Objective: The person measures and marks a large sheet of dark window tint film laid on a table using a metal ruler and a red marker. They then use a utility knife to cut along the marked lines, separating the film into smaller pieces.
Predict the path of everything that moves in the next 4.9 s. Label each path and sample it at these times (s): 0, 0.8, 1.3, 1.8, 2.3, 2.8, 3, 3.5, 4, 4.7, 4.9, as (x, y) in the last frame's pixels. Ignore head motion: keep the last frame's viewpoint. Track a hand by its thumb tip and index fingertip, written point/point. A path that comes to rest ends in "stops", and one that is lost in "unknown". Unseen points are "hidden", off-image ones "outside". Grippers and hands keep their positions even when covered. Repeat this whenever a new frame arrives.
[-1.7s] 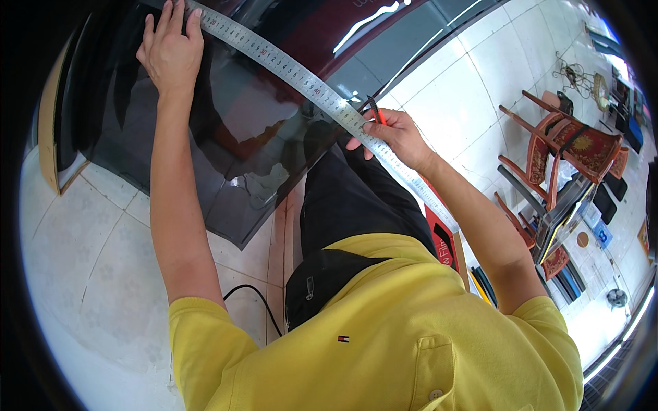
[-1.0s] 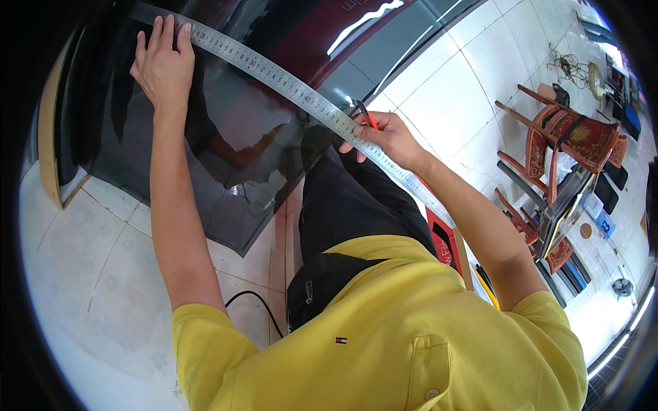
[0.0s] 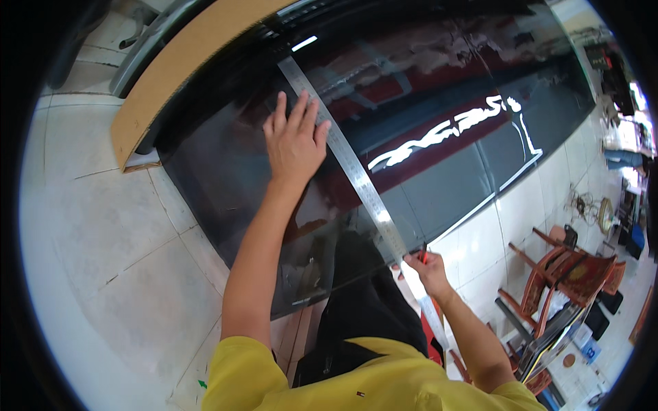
long metal ruler: (368, 193) (356, 169) (362, 169) (362, 169) (355, 168) (360, 177) (359, 177) (361, 179) (364, 182) (363, 180) (365, 187)
red utility knife: (423, 255) (429, 261) (433, 259) (432, 259) (461, 238) (311, 68) (312, 68) (312, 67) (320, 82) (413, 254) (424, 278)
left hand: (324, 123)/(315, 101) (325, 126)/(310, 106) (329, 126)/(314, 105) (331, 125)/(317, 105) (335, 133)/(315, 105) (347, 160)/(312, 105) (348, 160)/(312, 105) unknown
right hand: (405, 256)/(400, 262) (412, 263)/(408, 269) (415, 263)/(411, 270) (415, 263)/(411, 271) (443, 233)/(442, 236) (317, 76)/(321, 82) (315, 73)/(321, 80) (315, 73)/(321, 80) (324, 100)/(331, 102) (415, 271)/(417, 265) (428, 289)/(429, 286)

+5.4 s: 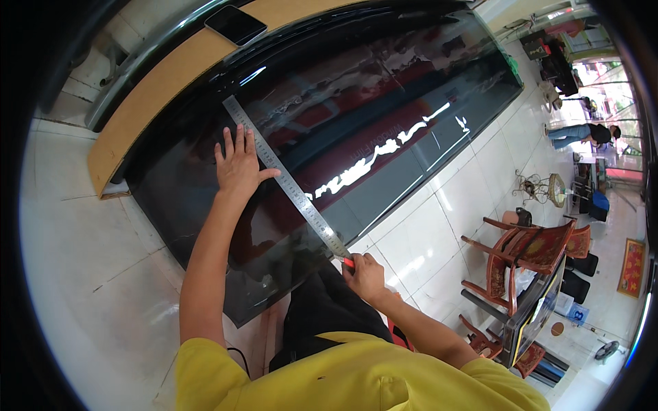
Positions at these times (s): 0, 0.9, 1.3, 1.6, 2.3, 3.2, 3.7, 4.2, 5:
long metal ruler: (293, 190) (493, 153) (494, 121) (499, 94) (466, 9) outside outside outside outside
red utility knife: (347, 262) (491, 255) (507, 212) (517, 183) (526, 41) outside outside outside (488, 120)
dark window tint film sheet: (329, 139) (357, 117) (356, 117) (354, 106) (360, 103) (361, 101) (361, 110) (365, 109) (379, 96)
left hand: (276, 171)/(247, 129) (342, 234)/(345, 238) (348, 233)/(348, 239) (324, 231)/(325, 224) (320, 238)/(323, 231) (308, 260)/(311, 250) (311, 269)/(313, 259) (322, 251)/(322, 248) (333, 240)/(329, 243)
right hand: (343, 270)/(352, 260) (481, 252)/(486, 251) (498, 213)/(501, 209) (510, 183)/(512, 178) (522, 46)/(521, 36) outside outside outside (480, 116)/(480, 125)

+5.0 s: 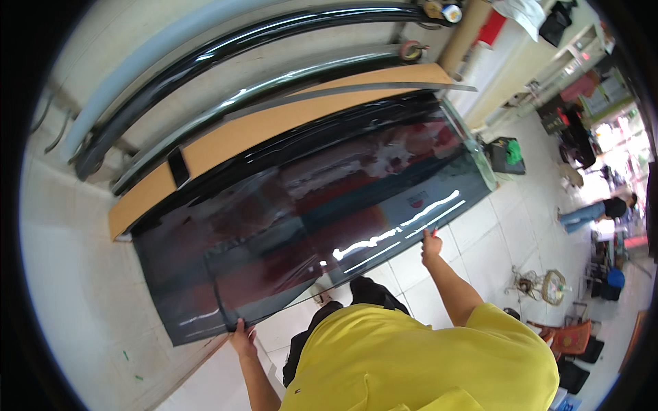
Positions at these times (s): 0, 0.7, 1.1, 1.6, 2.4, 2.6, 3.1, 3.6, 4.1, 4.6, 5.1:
red utility knife: (434, 233) (435, 222) (434, 225) (433, 226) (440, 258) (445, 270) (451, 291) (450, 303) (450, 314) stops
dark window tint film sheet: (314, 211) (294, 217) (283, 217) (290, 215) (299, 225) (301, 231) (282, 238) (290, 239) (298, 236) (302, 234) (304, 233)
left hand: (239, 319)/(239, 320) (233, 322)/(244, 325) (221, 331)/(230, 331) (227, 322)/(231, 324) (243, 346)/(247, 348) (251, 356)/(254, 357) (272, 375)/(274, 375) (279, 386)/(281, 387) (284, 392)/(287, 394) stops
right hand: (424, 230)/(426, 238) (422, 225)/(422, 230) (422, 226)/(423, 232) (420, 228)/(421, 234) (428, 257)/(427, 262) (432, 269)/(432, 274) (441, 289)/(439, 293) (442, 302)/(441, 306) (443, 311)/(441, 315) stops

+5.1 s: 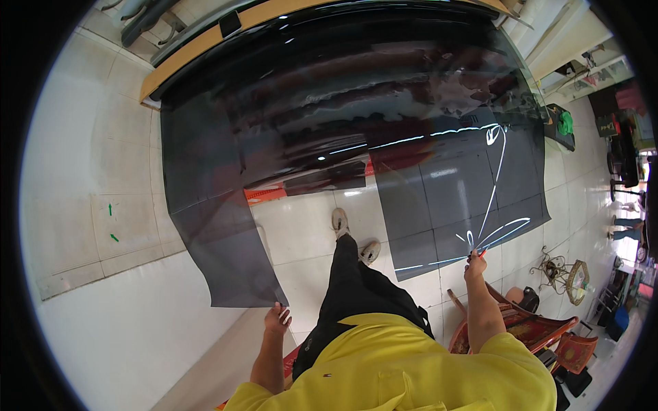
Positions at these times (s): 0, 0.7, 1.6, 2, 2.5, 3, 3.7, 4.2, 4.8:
long metal ruler: (499, 9) (499, 9) outside outside (448, 33) (441, 340) (318, 229) (313, 145) (318, 126)
red utility knife: (482, 253) (468, 259) (391, 291) (371, 326) (458, 272) (426, 295) (399, 281) (389, 154) (388, 114)
dark window tint film sheet: (344, 113) (300, 127) stops
left hand: (276, 302)/(279, 306) (282, 235)/(282, 233) outside outside (297, 30)/(281, 27) (240, 180)/(237, 166) (218, 179)/(216, 169) (189, 146)/(186, 138) (196, 129)/(193, 118)
right hand: (474, 248)/(471, 253) (457, 257)/(455, 263) (383, 290)/(382, 295) (365, 324)/(363, 328) (456, 269)/(463, 265) (427, 297)/(432, 286) (395, 278)/(395, 267) (385, 144)/(375, 119) (382, 109)/(375, 87)

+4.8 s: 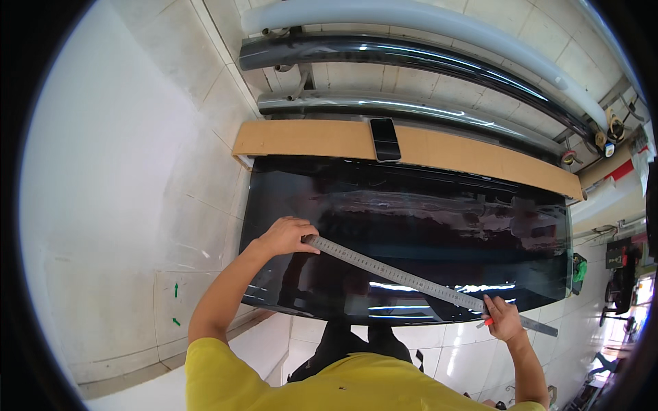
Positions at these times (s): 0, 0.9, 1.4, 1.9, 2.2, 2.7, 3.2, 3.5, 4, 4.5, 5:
long metal ruler: (416, 282) (392, 235) (386, 201) (388, 203) (387, 202) (387, 200) (384, 213) (390, 215) (405, 217) stops
red utility knife: (486, 322) (449, 250) (449, 216) (446, 217) (445, 217) (446, 218) (424, 215) (368, 225) (354, 222) stops
left hand: (315, 253)/(312, 236) (276, 232)/(276, 216) (284, 206)/(283, 192) (284, 206)/(271, 195) (285, 206)/(270, 196) (286, 206)/(271, 196) (280, 208)/(267, 196) (311, 217)/(308, 200) (343, 222)/(348, 210) stops
right hand: (484, 314)/(487, 296) (454, 243)/(447, 226) (450, 210)/(439, 195) (448, 211)/(437, 195) (445, 210)/(437, 194) (446, 210)/(436, 193) (415, 217)/(419, 206) (363, 232)/(370, 223) (350, 231)/(357, 223) stops

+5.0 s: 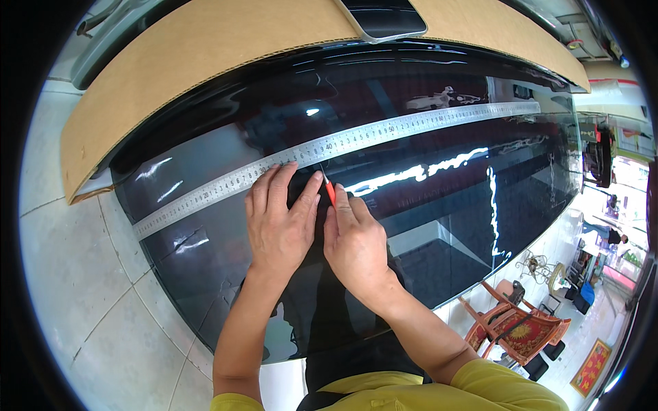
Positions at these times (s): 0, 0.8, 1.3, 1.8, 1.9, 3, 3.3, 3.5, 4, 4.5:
red utility knife: (330, 189) (328, 189) (348, 203) (507, 156) (511, 150) (499, 137) (496, 137) stops
left hand: (311, 201)/(318, 175) (308, 199)/(317, 174) (308, 200)/(317, 175) (391, 173)/(398, 150) (421, 166)/(429, 144) (483, 144)/(491, 127) stops
right hand: (332, 213)/(340, 186) (333, 221)/(341, 190) (354, 228)/(361, 201) (507, 169)/(507, 158) (511, 162)/(511, 151) (502, 152)/(502, 139) (500, 152)/(501, 138) (500, 152)/(500, 138) (498, 152)/(499, 138) (498, 159)/(498, 144)

